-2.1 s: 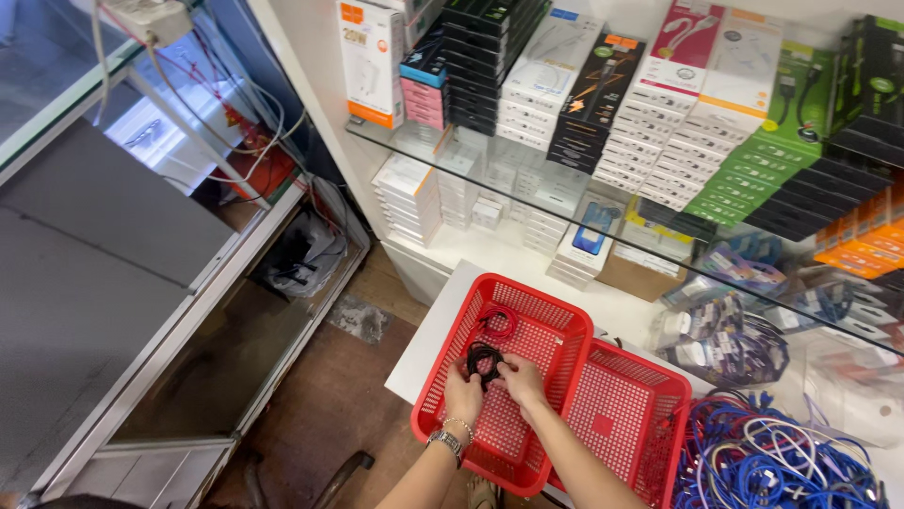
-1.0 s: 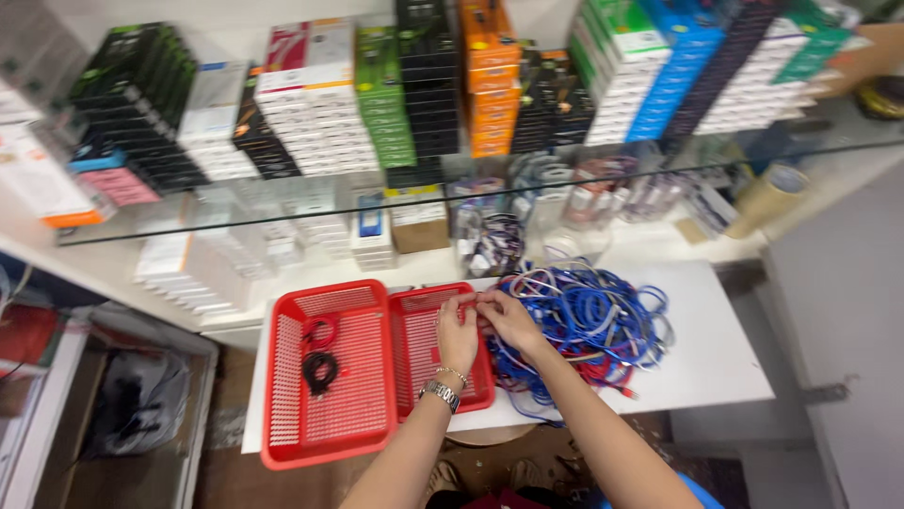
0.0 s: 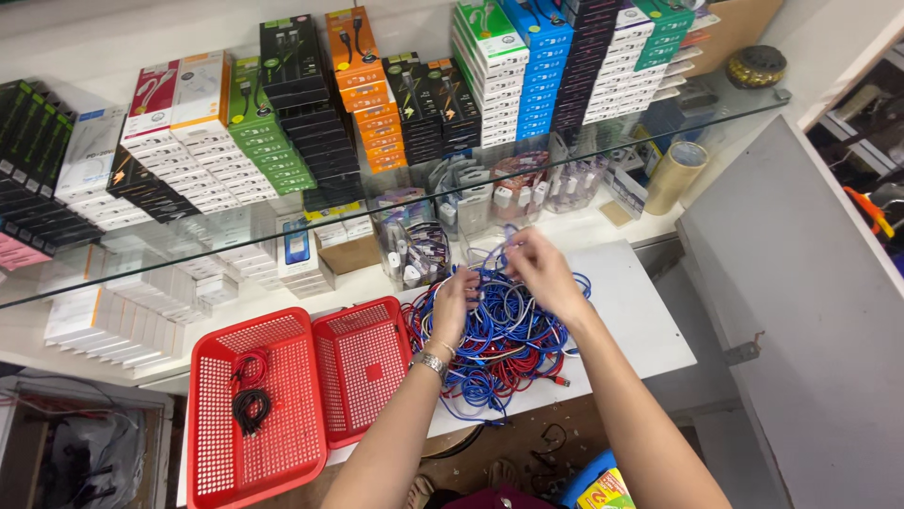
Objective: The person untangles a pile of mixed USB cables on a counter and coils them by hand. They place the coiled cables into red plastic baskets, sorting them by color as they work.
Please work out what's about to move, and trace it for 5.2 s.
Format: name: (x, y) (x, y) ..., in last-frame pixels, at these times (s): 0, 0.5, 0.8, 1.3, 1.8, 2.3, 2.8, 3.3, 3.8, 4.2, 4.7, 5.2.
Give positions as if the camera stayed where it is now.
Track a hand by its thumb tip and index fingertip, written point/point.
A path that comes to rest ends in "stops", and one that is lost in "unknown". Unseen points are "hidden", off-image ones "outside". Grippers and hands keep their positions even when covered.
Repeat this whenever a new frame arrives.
blue USB cable: (492, 274) (492, 293) (465, 300) (432, 321) (427, 290) (405, 290) (432, 294) (466, 307) (473, 249) (429, 286) (431, 293) (463, 296)
left hand: (462, 270)/(478, 274) (478, 285)/(486, 272) (453, 282)/(461, 270) (425, 299)/(440, 298) (395, 280)/(402, 279) (354, 294)/(362, 291) (436, 296)/(425, 285) (461, 314)/(466, 317) (410, 298)/(407, 300) (428, 279)/(437, 284) (415, 278)/(427, 280) (455, 322)/(461, 324)
right hand: (510, 257)/(510, 252) (512, 292)/(528, 280) (513, 291)/(531, 279) (592, 226)/(583, 223) (486, 303)/(481, 293) (488, 280)/(487, 280) (458, 284)/(455, 284) (462, 304)/(462, 300) (534, 224)/(518, 223) (447, 294)/(440, 304) (547, 263)/(553, 244) (497, 266)/(497, 263)

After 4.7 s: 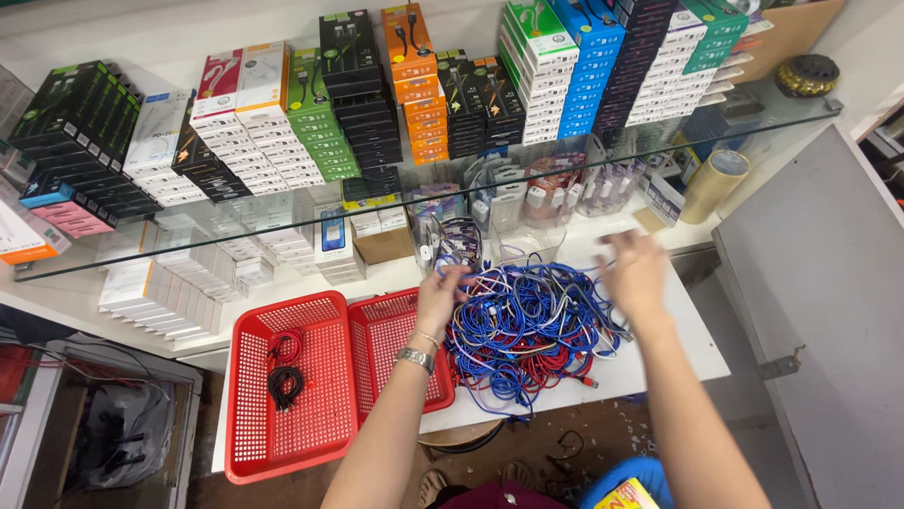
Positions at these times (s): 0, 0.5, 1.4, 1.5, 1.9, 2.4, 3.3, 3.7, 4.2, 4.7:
blue USB cable: (473, 281) (506, 286) (486, 264) (503, 270) (500, 257) (475, 251) (505, 272) (485, 276) (472, 260) (499, 298)
left hand: (456, 266)/(467, 269) (495, 312)/(500, 314) (464, 261)/(471, 265) (481, 270)/(485, 273) (464, 268)/(471, 273) (459, 261)/(473, 275) (492, 260)/(515, 268) (494, 280)/(500, 291) (456, 235)/(470, 237) (494, 304)/(489, 327)
right hand: (592, 259)/(599, 240) (540, 258)/(540, 257) (587, 268)/(592, 256) (528, 279)/(524, 267) (542, 260)/(537, 244) (524, 250)/(524, 255) (526, 289)/(516, 289) (516, 295)/(511, 300) (498, 308)/(489, 303) (547, 260)/(546, 256)

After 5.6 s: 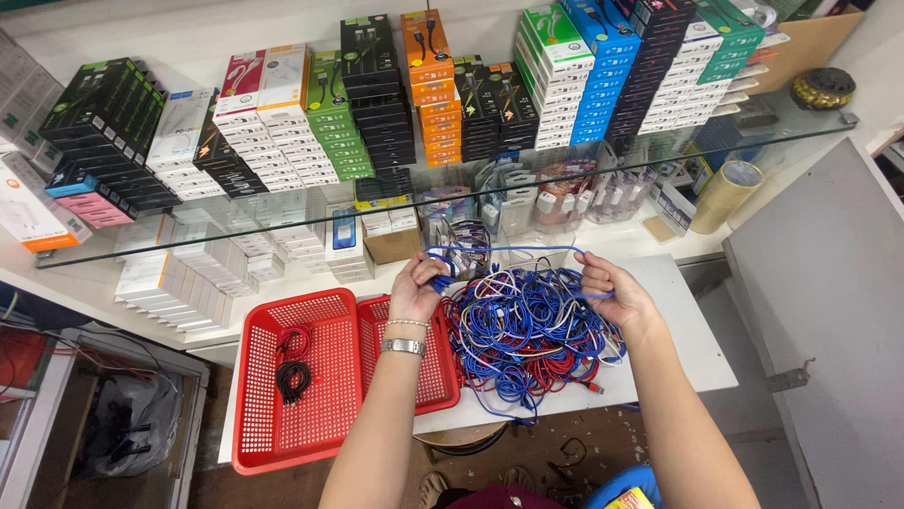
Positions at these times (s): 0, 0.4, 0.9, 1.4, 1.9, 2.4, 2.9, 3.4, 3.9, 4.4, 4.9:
blue USB cable: (444, 269) (411, 253) (482, 332) (458, 264) (489, 294) (487, 293) (496, 291) (479, 290) (418, 315) (388, 327) (384, 330)
left hand: (418, 256)/(418, 260) (384, 237)/(397, 234) (497, 314)/(487, 337) (482, 267)/(478, 274) (474, 281)/(477, 296) (481, 292)/(479, 297) (485, 292)/(490, 294) (477, 295)/(474, 301) (409, 318)/(404, 310) (382, 341)/(378, 327) (395, 345)/(390, 332)
right hand: (590, 257)/(578, 258) (479, 358)/(477, 362) (532, 279)/(528, 280) (479, 327)/(473, 327) (503, 283)/(493, 284) (508, 295)/(500, 291) (521, 286)/(515, 279) (490, 294)/(497, 270) (430, 311)/(426, 303) (402, 330)/(399, 329) (401, 335)/(408, 324)

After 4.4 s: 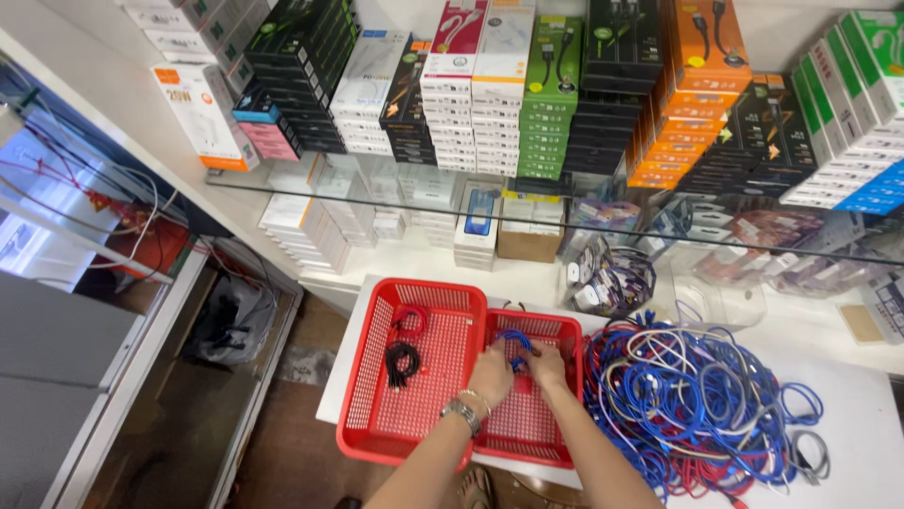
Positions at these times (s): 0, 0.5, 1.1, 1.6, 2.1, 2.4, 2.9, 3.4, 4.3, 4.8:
grey USB cable: (808, 454) (808, 454) (808, 454) (734, 375) (761, 336) (732, 336) (704, 340) (698, 339) (718, 337) (757, 344)
left hand: (503, 361)/(502, 342) (513, 368)/(509, 349) (641, 351)/(646, 334) (757, 410)/(762, 392) (795, 422)/(785, 366) (773, 354)/(783, 366) (689, 328)/(692, 331) (716, 437)/(702, 377) (704, 361)/(700, 357) (657, 347)/(660, 372)
right hand: (520, 349)/(516, 345) (515, 352)/(526, 343) (648, 351)/(642, 339) (795, 423)/(797, 416) (897, 404)/(897, 391) (848, 408)/(839, 361) (876, 397)/(860, 374) (829, 389)/(822, 356) outside/(861, 380) outside

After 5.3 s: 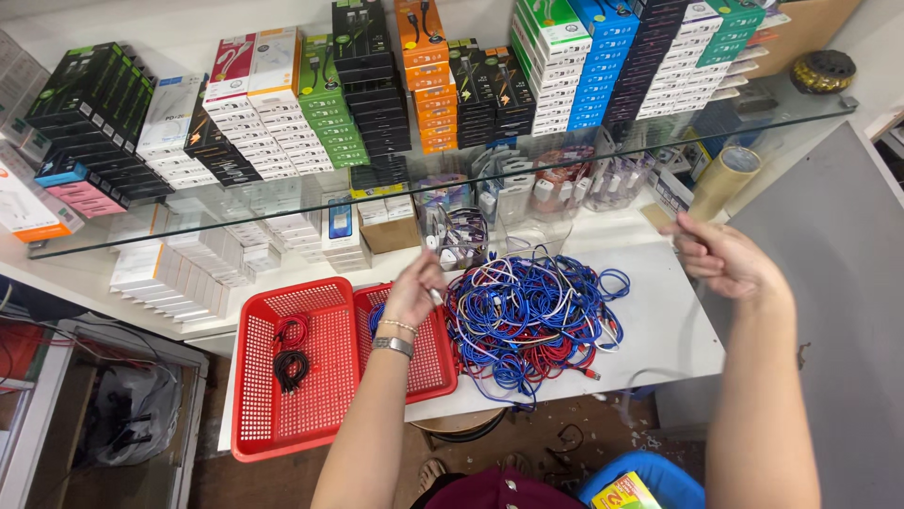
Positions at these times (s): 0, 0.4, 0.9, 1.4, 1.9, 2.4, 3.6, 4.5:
grey USB cable: (544, 250) (498, 276) (492, 276) (531, 274) (503, 265) (508, 238) (511, 273) (511, 286)
left hand: (425, 246)/(438, 260) (469, 257)/(486, 265) (470, 242)/(483, 245) (519, 276)/(533, 296) (513, 269)/(511, 281) (476, 205)/(496, 195) (510, 274)/(493, 295) (514, 273)/(513, 295)
right hand: (681, 218)/(659, 230) (523, 286)/(517, 277) (502, 305)/(497, 316) (549, 259)/(544, 260) (539, 304)/(531, 309) (537, 289)/(523, 289) (540, 287)/(540, 284) (519, 289)/(526, 287)

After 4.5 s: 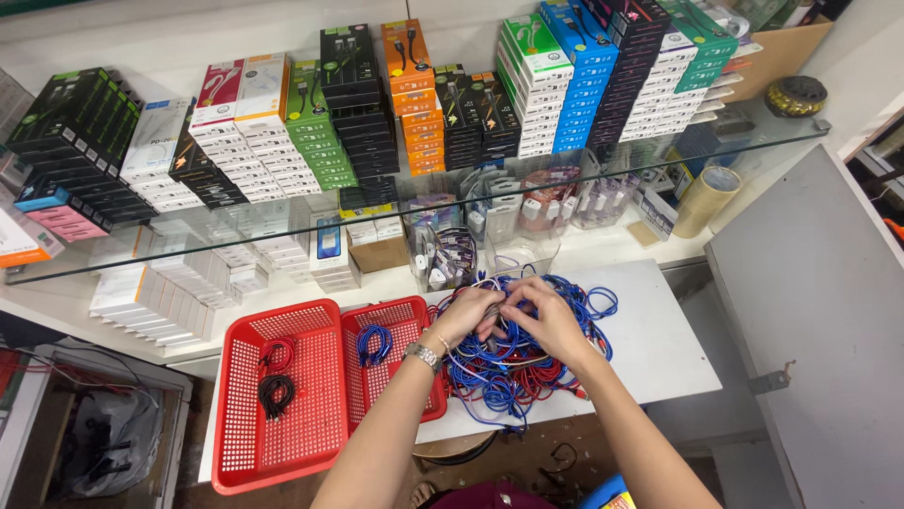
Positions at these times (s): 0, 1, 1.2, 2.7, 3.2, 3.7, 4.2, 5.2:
grey USB cable: (497, 305) (503, 298) (501, 301) (378, 326) (287, 349) (258, 376) (247, 366) (281, 386)
left hand: (500, 293)/(500, 315) (500, 301)/(494, 301) (497, 300)/(492, 303) (378, 334)/(372, 328) (290, 364)/(284, 359) (270, 395)/(258, 387) (268, 377)/(240, 368) (479, 310)/(483, 306)
right hand: (505, 310)/(512, 307) (517, 297)/(522, 289) (516, 304)/(521, 296) (409, 319)/(404, 314) (319, 342)/(315, 338) (287, 365)/(288, 360) (280, 364)/(286, 350) (522, 307)/(527, 298)

